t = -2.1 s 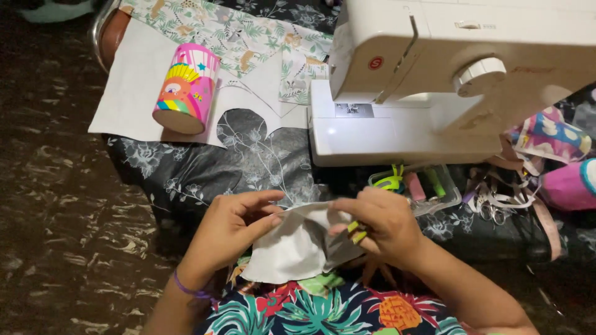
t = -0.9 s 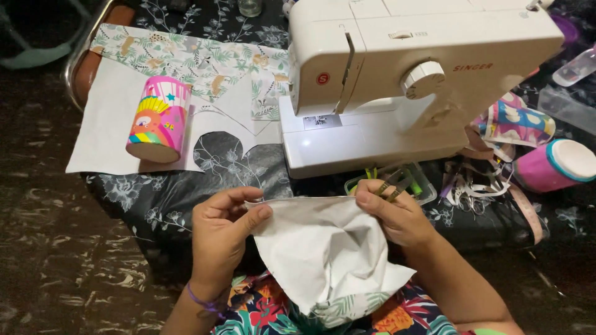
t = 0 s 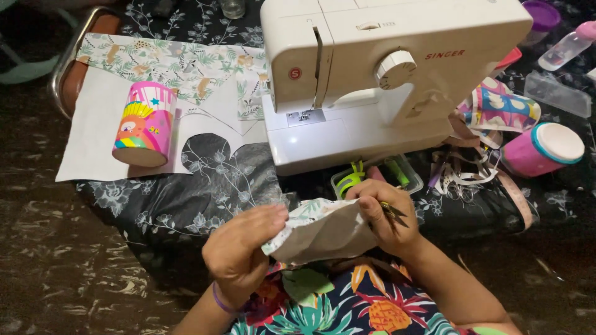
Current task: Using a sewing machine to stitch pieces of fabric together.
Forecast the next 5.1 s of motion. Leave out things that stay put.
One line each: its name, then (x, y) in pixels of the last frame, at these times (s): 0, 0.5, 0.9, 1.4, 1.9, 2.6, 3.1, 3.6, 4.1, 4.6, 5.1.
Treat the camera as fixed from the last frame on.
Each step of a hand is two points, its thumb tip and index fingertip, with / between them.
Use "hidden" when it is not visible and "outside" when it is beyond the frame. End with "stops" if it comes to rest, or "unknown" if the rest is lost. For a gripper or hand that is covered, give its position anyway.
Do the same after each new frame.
white fabric piece with leaf-print side: (321, 233) (324, 228) (313, 226) (248, 231) (252, 241) (278, 240) (295, 241) (306, 232) (313, 236) stops
yellow-green thread snips: (393, 213) (373, 202) (364, 197) (304, 194) (275, 191) (282, 189) stops
left hand: (266, 235)/(285, 223) (294, 260)/(300, 248) (283, 256)/(288, 246) (190, 213)/(188, 213) (204, 205)/(205, 206) (241, 204)/(248, 204) (267, 204)/(274, 207) (284, 192)/(289, 197) (286, 211)/(289, 204) (309, 217)/(307, 211) (308, 218)/(309, 215)
right hand: (364, 198)/(358, 210) (354, 187)/(344, 192) (343, 184)/(333, 188) (310, 202)/(303, 182) (286, 188)/(273, 183) (285, 206)/(282, 205) (299, 208)/(297, 208) (322, 197)/(313, 196) (335, 212)/(323, 210) (330, 226)/(318, 216) (319, 214)/(315, 210)

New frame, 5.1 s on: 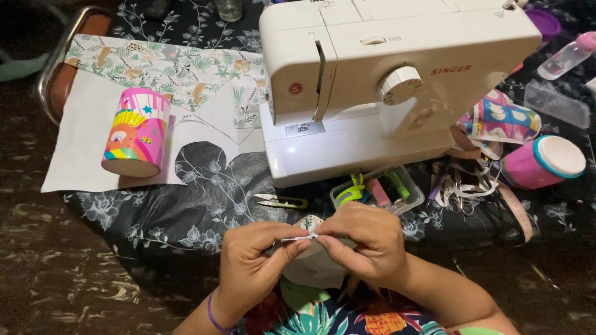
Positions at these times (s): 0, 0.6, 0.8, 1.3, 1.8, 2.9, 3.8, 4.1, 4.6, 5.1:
white fabric piece with leaf-print side: (312, 259) (306, 256) (307, 244) (317, 201) (317, 195) (316, 193) (312, 189) (311, 187) (311, 181) (299, 183)
left hand: (308, 241)/(309, 236) (292, 222)/(297, 228) (288, 202)/(292, 204) (296, 161)/(298, 141) (294, 155)/(302, 145) (293, 151)/(295, 150) (295, 144)/(298, 143) (296, 144)/(299, 143) (292, 142)/(279, 141) (290, 142)/(290, 139)
right hand: (319, 237)/(315, 233) (316, 235)/(314, 233) (321, 211)/(319, 215) (323, 141)/(326, 147) (319, 136)/(328, 145) (322, 136)/(339, 145) (342, 145)/(347, 140) (358, 158)/(361, 153) (352, 159)/(355, 154) (346, 161)/(348, 156)

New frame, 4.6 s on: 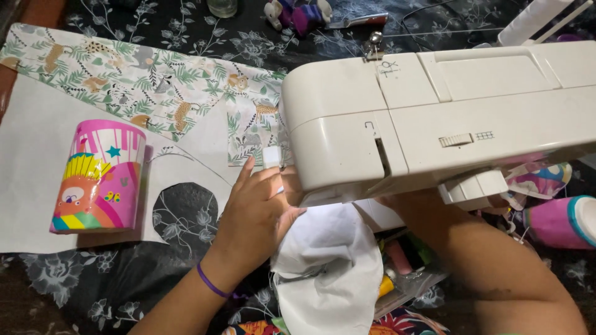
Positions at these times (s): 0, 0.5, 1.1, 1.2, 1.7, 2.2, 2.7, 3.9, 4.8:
white fabric piece with leaf-print side: (328, 265) (312, 263) (306, 255) (305, 256) (307, 263) (299, 260) (300, 264) (296, 256) (294, 263)
left hand: (305, 210)/(287, 206) (300, 204)/(300, 201) (295, 189)/(309, 201) (291, 187)/(313, 200) (295, 207)/(273, 213) (291, 206)/(276, 215) (293, 199)/(274, 213) (288, 202)/(273, 203) (299, 187)/(297, 157)
right hand: (361, 198)/(364, 190) (353, 198)/(355, 191) (345, 208)/(349, 194) (344, 212)/(348, 199) (351, 233)/(348, 216) (347, 212)/(327, 204) (373, 182)/(361, 175) (327, 224)/(316, 206) (360, 169)/(367, 178)

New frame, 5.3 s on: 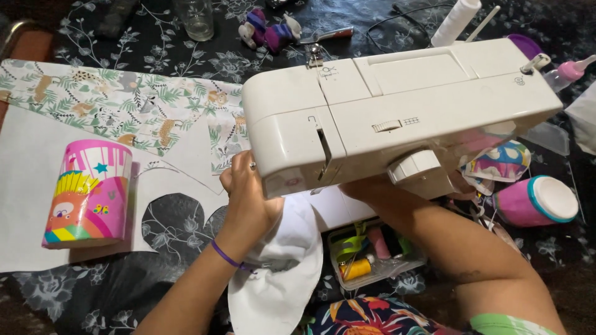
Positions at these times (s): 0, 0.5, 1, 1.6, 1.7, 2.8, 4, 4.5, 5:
left hand: (273, 183)/(273, 154) (276, 193)/(269, 164) (274, 189)/(273, 174) (271, 194)/(276, 172) (273, 189)/(275, 168) (285, 187)/(276, 179) (265, 183)/(274, 166) (269, 185)/(273, 177) (308, 197)/(272, 170)
right hand: (325, 182)/(328, 180) (329, 186)/(329, 176) (339, 203)/(336, 185) (527, 104)/(528, 77) (521, 99)/(517, 78) (464, 219)/(446, 226) (340, 187)/(346, 190) (321, 194)/(336, 198) (320, 219)/(312, 208)

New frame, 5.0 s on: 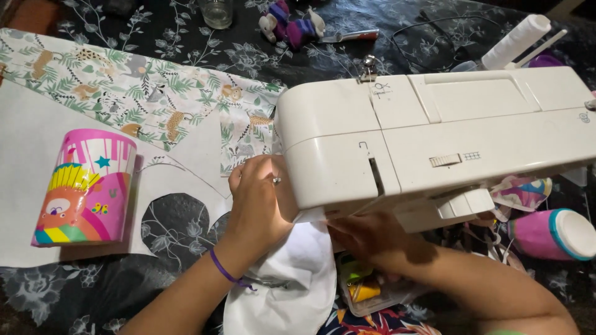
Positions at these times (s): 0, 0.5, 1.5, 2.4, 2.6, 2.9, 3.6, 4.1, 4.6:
left hand: (329, 215)/(290, 181) (284, 190)/(293, 187) (278, 181)/(290, 184) (279, 200)/(284, 185) (284, 200)/(281, 190) (334, 218)/(288, 183) (273, 203)/(280, 188) (263, 201)/(275, 178) (273, 209)/(280, 183)
right hand: (333, 234)/(325, 222) (341, 240)/(317, 230) (342, 236)/(327, 231) (328, 239)/(319, 231) (330, 239)/(321, 229) (337, 239)/(320, 230) (331, 237)/(317, 229) (331, 250)/(321, 233) (333, 250)/(331, 233)

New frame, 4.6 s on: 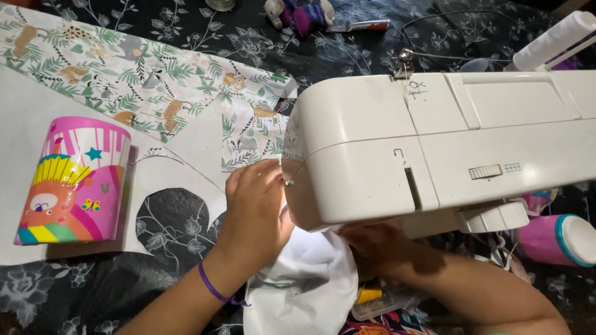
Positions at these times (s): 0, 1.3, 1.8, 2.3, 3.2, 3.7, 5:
white fabric piece with leaf-print side: (304, 279) (300, 273) (297, 273) (293, 268) (287, 259) (287, 252) (280, 243)
left hand: (281, 210)/(289, 183) (268, 190)/(274, 193) (269, 187)/(275, 191) (269, 181)/(272, 191) (272, 174)/(271, 183) (276, 165)/(276, 179) (273, 161)/(277, 165)
right hand: (338, 251)/(337, 233) (340, 256)/(333, 229) (345, 245)/(329, 231) (348, 240)/(331, 229) (344, 240)/(325, 229) (327, 243)/(325, 233) (322, 245)/(334, 245)

